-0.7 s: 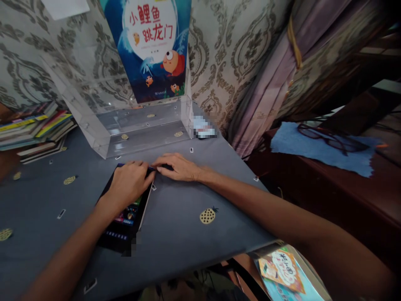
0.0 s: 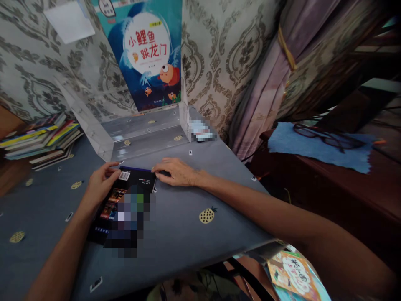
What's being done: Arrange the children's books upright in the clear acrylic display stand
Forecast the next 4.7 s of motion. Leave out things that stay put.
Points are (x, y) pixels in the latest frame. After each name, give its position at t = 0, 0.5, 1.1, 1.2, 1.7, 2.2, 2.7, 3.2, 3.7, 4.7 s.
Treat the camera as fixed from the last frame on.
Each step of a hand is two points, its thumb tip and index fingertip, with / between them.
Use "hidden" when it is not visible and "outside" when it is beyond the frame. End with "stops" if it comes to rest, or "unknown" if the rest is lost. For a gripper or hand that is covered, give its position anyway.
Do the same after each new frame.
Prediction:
dark blue children's military book: (123, 205) (123, 202) (127, 202) (128, 203) (126, 203) (126, 201) (105, 195) (114, 183) (136, 181) (138, 191)
left hand: (123, 169)/(121, 164) (130, 166)/(130, 161) (133, 165)/(134, 163) (142, 172)/(141, 167) (155, 187)/(152, 186) (155, 190)/(154, 186) (102, 170)/(110, 164) (76, 153)/(85, 150) (105, 175)/(99, 162) (118, 190)/(115, 195)
right hand: (157, 174)/(151, 174) (154, 173)/(149, 175) (155, 174)/(149, 169) (156, 173)/(150, 168) (158, 169)/(152, 169) (153, 167)/(151, 173) (150, 173)/(145, 167) (142, 189)/(140, 187) (149, 166)/(153, 171) (167, 152)/(163, 150)

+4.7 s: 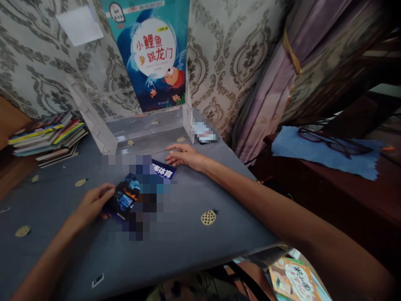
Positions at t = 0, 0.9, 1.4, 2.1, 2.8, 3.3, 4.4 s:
dark blue children's military book: (140, 191) (150, 193) (147, 196) (149, 193) stops
left hand: (121, 189)/(118, 194) (141, 185)/(141, 176) (138, 171)/(143, 167) (138, 170)/(141, 167) (148, 169)/(152, 167) (157, 167)/(166, 163) (156, 168)/(167, 162)
right hand: (170, 152)/(166, 150) (168, 160)/(165, 163) (169, 164)/(164, 163) (166, 164)/(162, 162) (166, 165)/(161, 165) (173, 164)/(162, 159) (175, 165)/(163, 157)

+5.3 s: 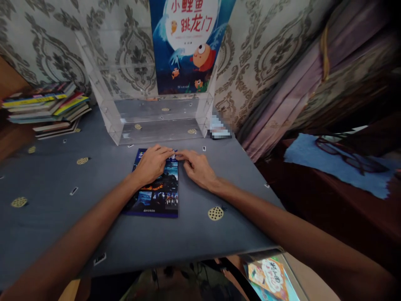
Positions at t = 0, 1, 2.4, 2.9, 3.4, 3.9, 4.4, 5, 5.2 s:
left hand: (165, 157)/(177, 154) (164, 171)/(179, 169) (123, 176)/(137, 168) (113, 199)/(131, 190) (104, 225)/(125, 216) (130, 226)/(157, 218) (152, 224)/(173, 219) (154, 226)/(174, 220) (155, 226)/(175, 220)
right hand: (187, 162)/(171, 154) (189, 179)/(170, 171) (188, 179)/(173, 178) (188, 179)/(173, 179) (188, 179)/(173, 178) (188, 179)/(173, 178) (187, 182)/(172, 180) (188, 224)/(167, 224) (187, 220)/(168, 220)

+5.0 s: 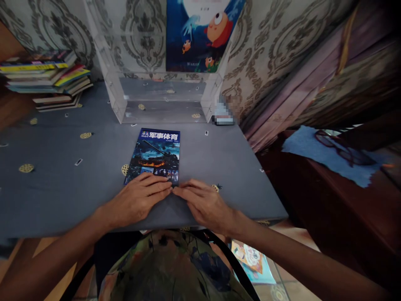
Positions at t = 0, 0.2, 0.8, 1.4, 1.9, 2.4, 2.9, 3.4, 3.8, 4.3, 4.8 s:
left hand: (156, 195)/(174, 192) (157, 195)/(175, 192) (157, 195)/(174, 190) (160, 197)/(175, 191) (167, 187)/(178, 180) (179, 148)/(182, 140) (173, 142)/(176, 135) (146, 140)/(150, 133) (140, 152)/(146, 143) (135, 176)/(142, 161) (135, 175)/(141, 161)
right hand: (187, 195)/(168, 193) (186, 191)/(169, 191) (185, 185)/(166, 180) (188, 199)/(173, 189) (187, 200)/(173, 189) (187, 203)/(173, 190) (185, 203)/(173, 189) (187, 201)/(173, 189) (188, 200)/(172, 190) (176, 193)/(167, 187) (165, 157)/(163, 143)

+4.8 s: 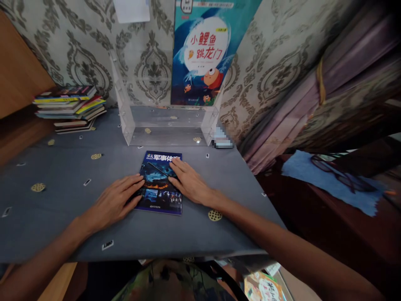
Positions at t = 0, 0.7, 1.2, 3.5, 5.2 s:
dark blue children's military book: (160, 180) (160, 179) (162, 175) (177, 158) (180, 142)
left hand: (140, 197)/(146, 182) (144, 168)/(144, 161) (153, 158)/(152, 157) (155, 148)/(154, 144) (168, 138)/(165, 122)
right hand: (169, 179)/(167, 165) (173, 180)/(174, 163) (177, 176)/(180, 156) unknown

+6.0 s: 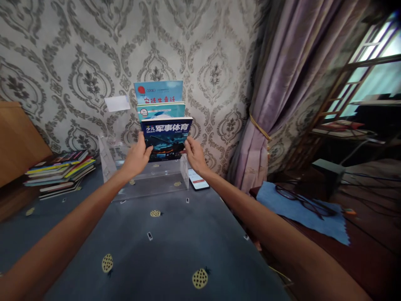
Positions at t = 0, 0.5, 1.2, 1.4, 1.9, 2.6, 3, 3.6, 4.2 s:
dark blue children's military book: (167, 141) (167, 149) (167, 153) stops
left hand: (151, 147)/(146, 133) (154, 154)/(151, 145) (154, 155)/(151, 151) (154, 155)/(151, 151) (152, 155)/(151, 152) (152, 154)/(150, 152) (152, 155)/(149, 154) (151, 153)/(152, 158) (152, 156)/(153, 161)
right hand: (184, 139)/(178, 143) (184, 147)/(180, 151) (184, 151)/(181, 150) (184, 151)/(181, 153) (183, 152)/(181, 154) (183, 153)/(182, 155) (184, 153)/(182, 154) (184, 151)/(184, 156) (185, 154)/(183, 156)

